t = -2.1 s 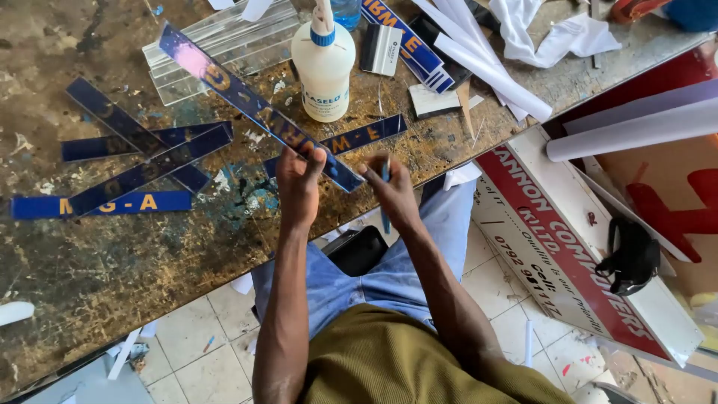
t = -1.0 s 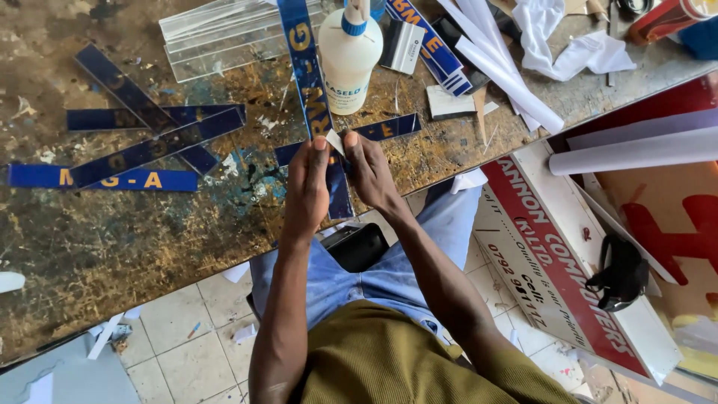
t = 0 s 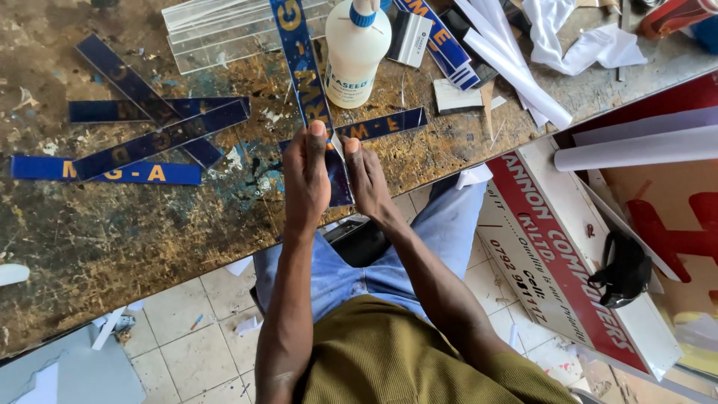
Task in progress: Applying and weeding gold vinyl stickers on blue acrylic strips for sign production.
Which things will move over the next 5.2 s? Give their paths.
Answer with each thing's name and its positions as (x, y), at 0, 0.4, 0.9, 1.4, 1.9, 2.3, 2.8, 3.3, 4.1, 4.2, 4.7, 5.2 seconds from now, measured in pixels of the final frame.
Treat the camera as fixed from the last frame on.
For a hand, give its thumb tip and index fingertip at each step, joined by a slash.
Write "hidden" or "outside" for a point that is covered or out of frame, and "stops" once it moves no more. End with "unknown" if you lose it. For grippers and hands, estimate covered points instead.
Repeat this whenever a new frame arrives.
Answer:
blue acrylic strip with gold NRW-G lettering: (311, 88) (309, 87) (306, 83) (309, 77) (311, 74) (312, 77) (311, 86) (287, 95) (283, 112) (281, 111) (274, 145) (272, 149)
blue utility knife: (349, 166) (350, 169) (355, 184) (366, 194) (406, 167) (437, 157) (446, 146) (391, 170) (404, 180) stops
left hand: (311, 125)/(331, 153) (310, 122)/(329, 150) (305, 116)/(324, 144) (309, 108)/(328, 131) (313, 105)/(329, 132) (314, 109)/(328, 138) (319, 118)/(329, 144) (327, 130)/(331, 143) (352, 141)/(361, 127) (352, 142)/(360, 132) (375, 181)/(372, 149) (376, 187)/(371, 152)
right hand: (352, 140)/(327, 168) (353, 147)/(329, 171) (356, 156)/(346, 192) (368, 165)/(357, 201) (402, 155)/(395, 173) (425, 161)/(413, 152) (428, 142)/(435, 125) (368, 166)/(377, 141) (381, 163)/(400, 150) (381, 165)/(399, 152) (386, 168)/(400, 155) (384, 172)/(397, 159)

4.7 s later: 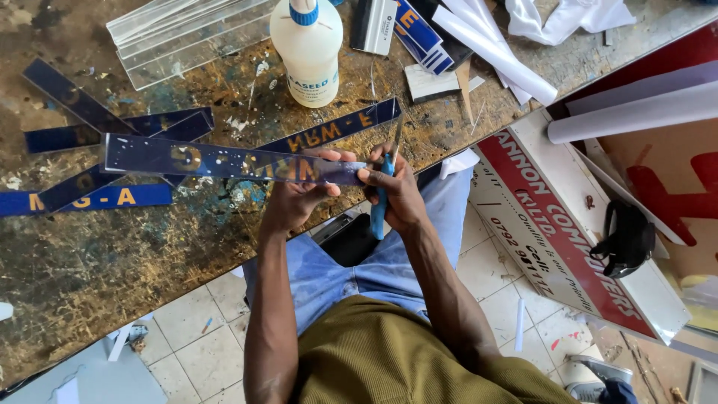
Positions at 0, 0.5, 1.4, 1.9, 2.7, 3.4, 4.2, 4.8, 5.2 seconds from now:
blue acrylic strip with gold NRW-G lettering: (236, 163) (237, 166) (257, 146) (229, 175) (228, 185) (219, 187) (232, 188) (235, 185) (235, 181)
blue utility knife: (386, 182) (384, 185) (393, 179) (394, 186) (378, 177) (379, 145) (375, 166) (374, 178) (374, 176)
left hand: (344, 190)/(339, 157) (348, 195)/(341, 158) (323, 163)/(316, 150) (322, 168)/(314, 162) (331, 158)/(333, 163) (322, 143)/(332, 168) (352, 154)/(362, 167) (356, 166)/(362, 186) (357, 167)/(364, 187)
right hand: (358, 173)/(372, 157) (358, 176)/(371, 160) (359, 169)/(377, 158) (388, 157)/(368, 150) (345, 175)/(348, 139) (357, 125)/(373, 123) (404, 138)/(356, 161) (386, 146)/(363, 182) (387, 148)/(367, 179)

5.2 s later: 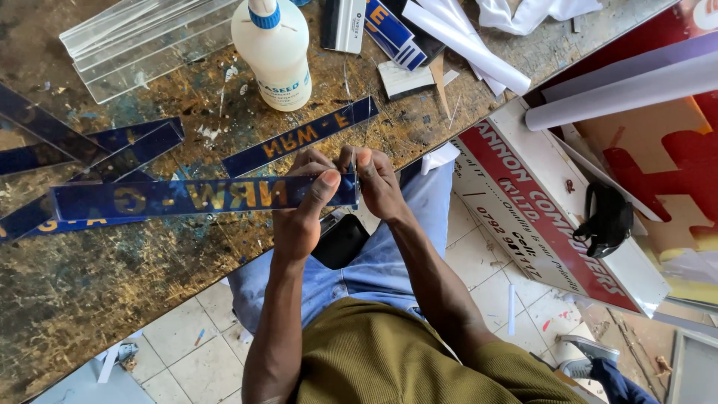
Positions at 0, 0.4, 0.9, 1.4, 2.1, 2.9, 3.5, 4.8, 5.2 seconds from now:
blue acrylic strip with gold NRW-G lettering: (206, 195) (207, 191) (212, 189) (205, 210) (213, 222) (214, 216) (214, 217) (226, 226) (230, 224)
blue utility knife: (353, 178) (354, 178) (355, 178) (370, 153) (378, 185) (365, 181) (358, 183) (362, 197) (363, 197)
left hand: (334, 172)/(343, 191) (334, 171)/(342, 195) (335, 169)/(339, 196) (329, 157)/(335, 171) (323, 150)/(336, 160) (333, 157)/(342, 181) (328, 166)/(345, 194) (345, 197)/(344, 225) (352, 200)/(349, 227)
right hand: (364, 149)/(346, 182) (367, 151)/(348, 183) (365, 152)/(343, 184) (367, 155)/(354, 144) (348, 177)/(349, 169) (337, 175)/(338, 183) (340, 181)/(336, 177) (338, 223)/(345, 187) (335, 234)/(344, 183)

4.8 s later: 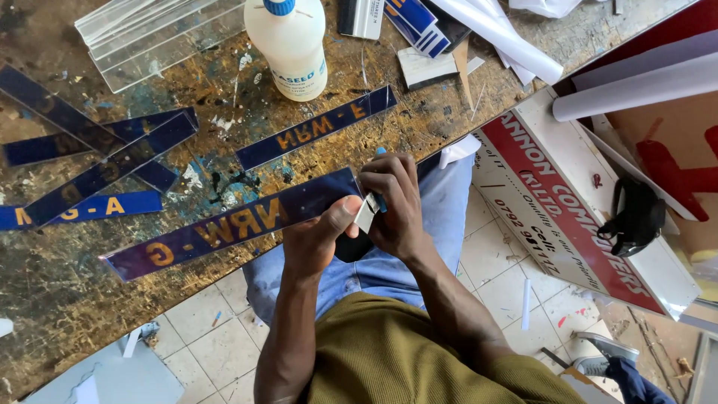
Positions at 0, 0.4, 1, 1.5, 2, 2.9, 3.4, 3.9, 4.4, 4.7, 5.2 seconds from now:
blue acrylic strip with gold NRW-G lettering: (236, 224) (239, 223) (239, 220) (204, 213) (209, 160) (264, 187) (267, 188) (268, 204) (269, 206) stops
blue utility knife: (376, 196) (377, 197) (375, 186) (388, 175) (371, 161) (385, 144) (375, 155) (361, 171) (361, 174) stops
left hand: (358, 196)/(356, 224) (365, 200)/(361, 228) (361, 198)/(361, 226) (354, 193)/(349, 217) (358, 174)/(357, 179) (328, 136)/(319, 128) (325, 142)/(307, 165) (328, 171)/(311, 181) (328, 178)/(307, 195) (333, 179)/(312, 196) (335, 181)/(316, 196)
right hand: (350, 224)/(358, 185) (347, 235)/(357, 181) (348, 227)/(355, 177) (366, 181)/(358, 172) (348, 151)/(345, 149) (358, 136)/(360, 130) (353, 161)/(350, 151) (362, 168)/(339, 160) (349, 164)/(342, 165) stops

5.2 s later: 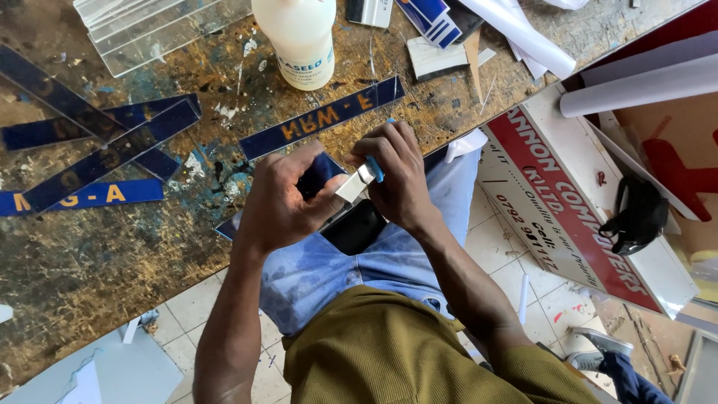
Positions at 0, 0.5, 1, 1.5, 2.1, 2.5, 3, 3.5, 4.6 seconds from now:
blue acrylic strip with gold NRW-G lettering: (278, 199) (281, 198) (281, 197) (284, 195) (290, 197) (290, 198) (290, 201) (290, 203) (295, 206)
blue utility knife: (372, 168) (373, 168) (373, 168) (373, 167) (376, 168) (377, 168) (378, 169) (378, 171) (381, 184)
left hand: (342, 174)/(322, 188) (345, 175)/(327, 184) (344, 171)/(322, 187) (348, 173)/(325, 189) (346, 175)/(323, 190) (350, 172)/(326, 192) (354, 173)/(330, 192) (353, 171)/(329, 193) (353, 177)/(337, 200)
right hand: (350, 155)/(352, 158) (352, 154)/(351, 158) (356, 152)/(350, 159) (353, 152)/(350, 157) (350, 153)/(352, 155) (350, 155)/(352, 158) (353, 155)/(353, 158) (355, 154)/(354, 157) (369, 175)/(358, 172)

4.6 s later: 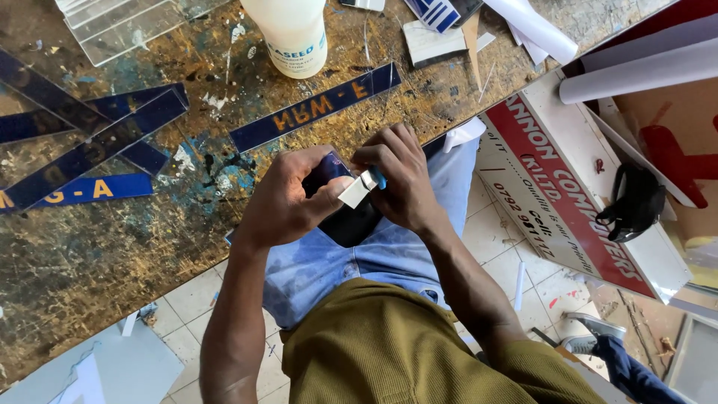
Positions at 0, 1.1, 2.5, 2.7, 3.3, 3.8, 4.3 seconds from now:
left hand: (346, 170)/(330, 195) (353, 177)/(336, 203) (358, 174)/(338, 199) (362, 172)/(344, 198) (371, 175)/(355, 197) (370, 167)/(351, 191) (364, 166)/(349, 188)
right hand: (363, 167)/(352, 165) (356, 159)/(345, 167) (356, 160)/(349, 162) (357, 159)/(350, 164) (363, 149)/(357, 156) (359, 158)/(353, 161) (355, 170)/(358, 169)

